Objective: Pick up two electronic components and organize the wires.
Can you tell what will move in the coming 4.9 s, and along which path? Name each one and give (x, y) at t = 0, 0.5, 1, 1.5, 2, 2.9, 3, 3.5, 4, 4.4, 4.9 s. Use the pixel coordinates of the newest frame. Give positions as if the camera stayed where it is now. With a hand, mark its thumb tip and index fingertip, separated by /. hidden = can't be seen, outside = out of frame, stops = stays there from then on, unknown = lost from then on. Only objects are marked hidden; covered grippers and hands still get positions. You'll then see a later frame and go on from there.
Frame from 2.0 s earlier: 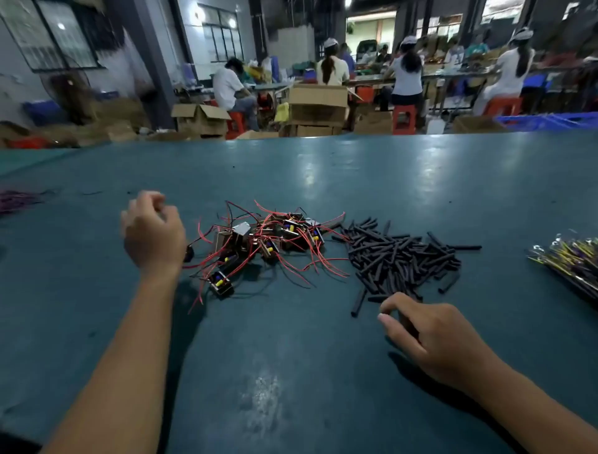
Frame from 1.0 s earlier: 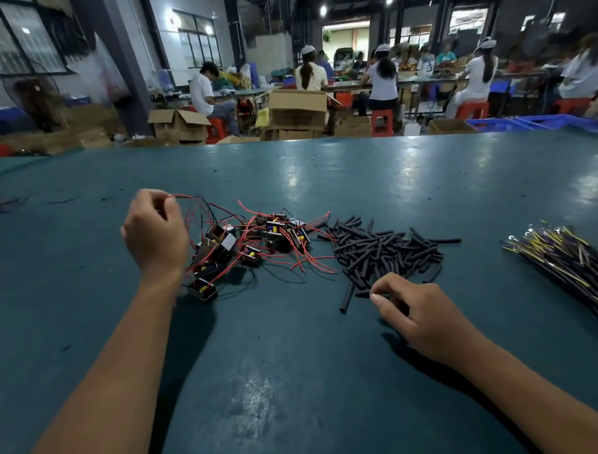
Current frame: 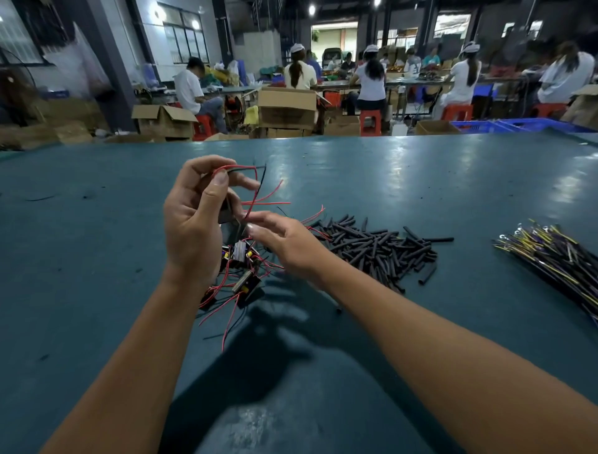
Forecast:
black electronic module with red and black wires: (234, 227) (314, 186) (423, 293) (433, 336) (430, 338) (433, 349) (435, 348) (435, 345) (422, 349) (416, 358) (412, 371)
black electronic module with red and black wires: (224, 210) (229, 212) (332, 299) (330, 348) (333, 338) (338, 342) (339, 341) (344, 333) (351, 339) (355, 343) hidden
left hand: (223, 172)/(232, 167) (251, 182)/(249, 162) (364, 318)/(358, 263) (374, 330)/(363, 310) (375, 308)/(371, 306) (384, 314)/(380, 313) (388, 315)/(384, 310) (387, 305)/(386, 304) (390, 298)/(387, 300) (391, 305)/(389, 303) (400, 313)/(397, 314)
right hand: (251, 232)/(244, 224) (318, 155)/(299, 181) (411, 319)/(417, 295) (416, 348)/(418, 320) (394, 301)/(397, 308) (398, 295)/(392, 295) (401, 295)/(394, 292) (394, 302)/(399, 301) (400, 302)/(406, 293) (391, 290)/(387, 287) (392, 283)/(420, 301)

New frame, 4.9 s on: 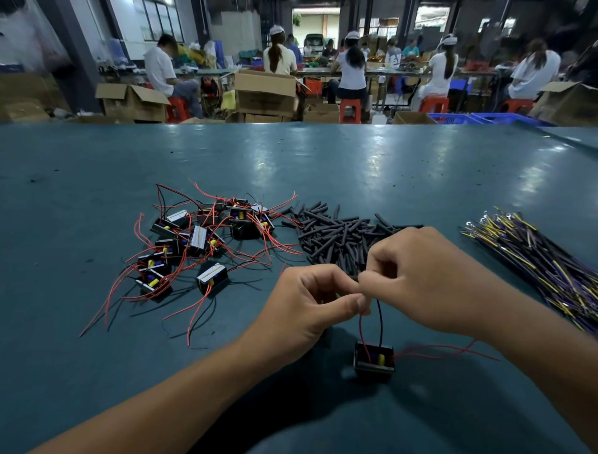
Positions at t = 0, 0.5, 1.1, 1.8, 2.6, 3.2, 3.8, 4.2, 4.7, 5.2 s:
right hand: (357, 271)/(385, 288) (369, 292)/(364, 290) (369, 291)/(381, 297) (379, 301)/(371, 288) (376, 304)/(374, 298) (381, 297)/(375, 297) (365, 286)/(383, 306) (370, 296)/(377, 305) (373, 271)/(397, 296) (371, 295)/(376, 300)

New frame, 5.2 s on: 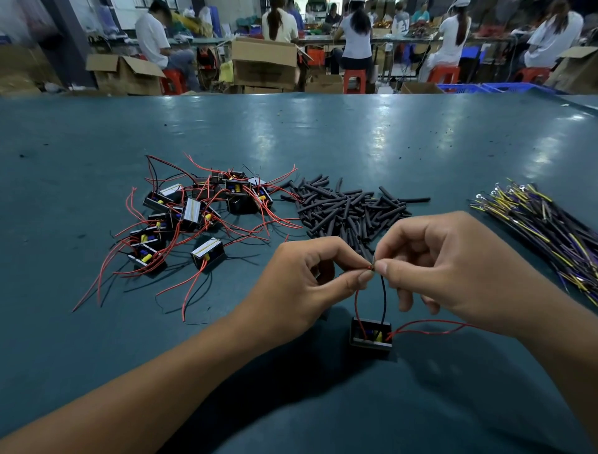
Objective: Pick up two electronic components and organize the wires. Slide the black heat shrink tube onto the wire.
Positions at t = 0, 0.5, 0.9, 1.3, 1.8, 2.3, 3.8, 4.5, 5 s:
black electronic module with red and black wires: (372, 334) (372, 339) (372, 335) (371, 336) (372, 337) (365, 337) (357, 336) stops
left hand: (368, 273)/(366, 273) (371, 278)/(366, 282) (372, 273)/(370, 274) (374, 275)/(372, 273) (371, 275)/(369, 275) (368, 271)/(366, 270) (361, 266)/(357, 264) stops
right hand: (375, 265)/(380, 269) (383, 272)/(376, 273) (374, 237)/(403, 270) (370, 253)/(381, 273) (376, 260)/(382, 272) (385, 229)/(399, 254) (373, 249)/(395, 282) (372, 265)/(382, 285) (371, 260)/(380, 269)

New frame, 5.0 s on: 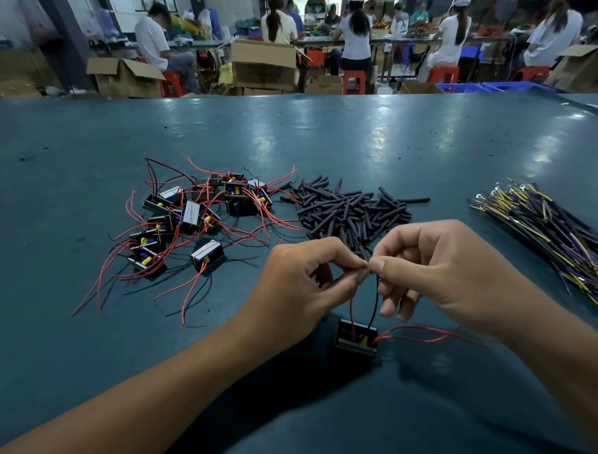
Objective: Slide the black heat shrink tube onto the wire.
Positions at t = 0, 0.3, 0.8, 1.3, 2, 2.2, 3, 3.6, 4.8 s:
black electronic module with red and black wires: (356, 338) (357, 337) (361, 333) (361, 320) (363, 323) (363, 322) (359, 329) stops
left hand: (361, 269)/(358, 267) (362, 267)/(358, 264) (368, 273)/(356, 261) (368, 268)/(348, 261) (362, 255)/(349, 261) (370, 269)/(367, 265) (368, 271)/(367, 274) stops
right hand: (369, 262)/(377, 271) (369, 261)/(377, 268) (374, 266)/(378, 269) (367, 262)/(372, 263) (369, 255)/(373, 258) (367, 253)/(368, 259) (366, 257)/(371, 257) (392, 221)/(401, 235) (378, 261)/(375, 252)

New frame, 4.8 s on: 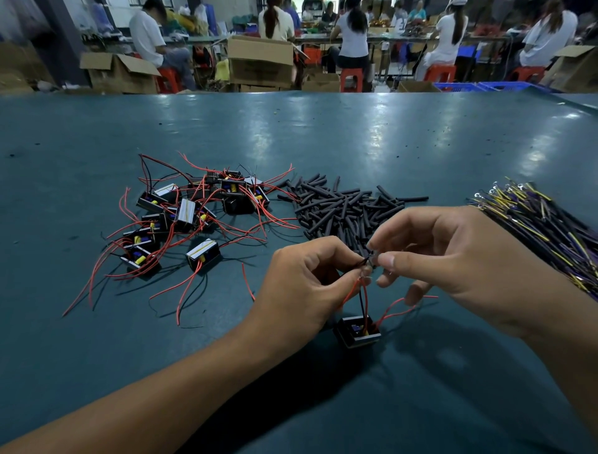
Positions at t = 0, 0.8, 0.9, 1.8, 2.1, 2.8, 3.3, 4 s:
black electronic module with red and black wires: (358, 330) (355, 325) (355, 326) (351, 332) (346, 323) (351, 335) (334, 317) (340, 327)
left hand: (365, 271)/(365, 275) (362, 264)/(359, 269) (360, 265)/(359, 268) (366, 269)/(358, 275) (355, 261)/(353, 266) (366, 268)/(359, 269) (349, 257)/(343, 261) (364, 270)/(356, 277)
right hand: (377, 260)/(374, 251) (373, 256)/(384, 284) (368, 263)/(376, 281) (384, 246)/(384, 244) (378, 255)/(378, 285) (378, 244)/(373, 250) (378, 257)/(379, 280) (383, 255)/(378, 257)

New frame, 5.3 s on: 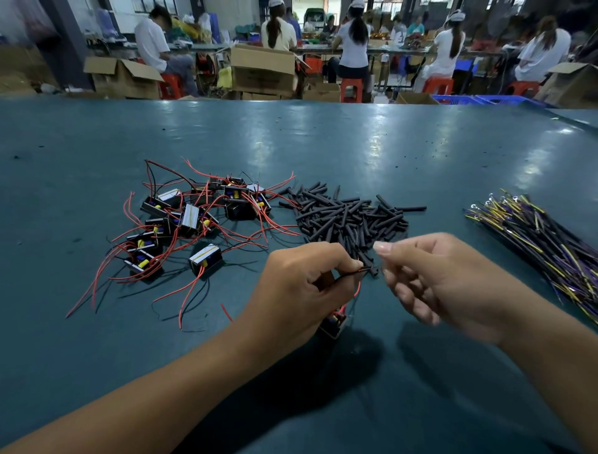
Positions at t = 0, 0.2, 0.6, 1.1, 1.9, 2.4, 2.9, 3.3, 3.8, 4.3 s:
black electronic module with red and black wires: (333, 325) (331, 323) (332, 326) (331, 330) (335, 326) (333, 323) (340, 335) (335, 325) stops
right hand: (367, 250)/(391, 282) (376, 261)/(391, 288) (368, 286)/(384, 278) (375, 240)/(392, 273) (374, 265)/(384, 275) (379, 266)/(373, 259) (382, 252)/(375, 252) (373, 252)/(380, 277) (362, 258)/(377, 272) (373, 261)/(383, 272)

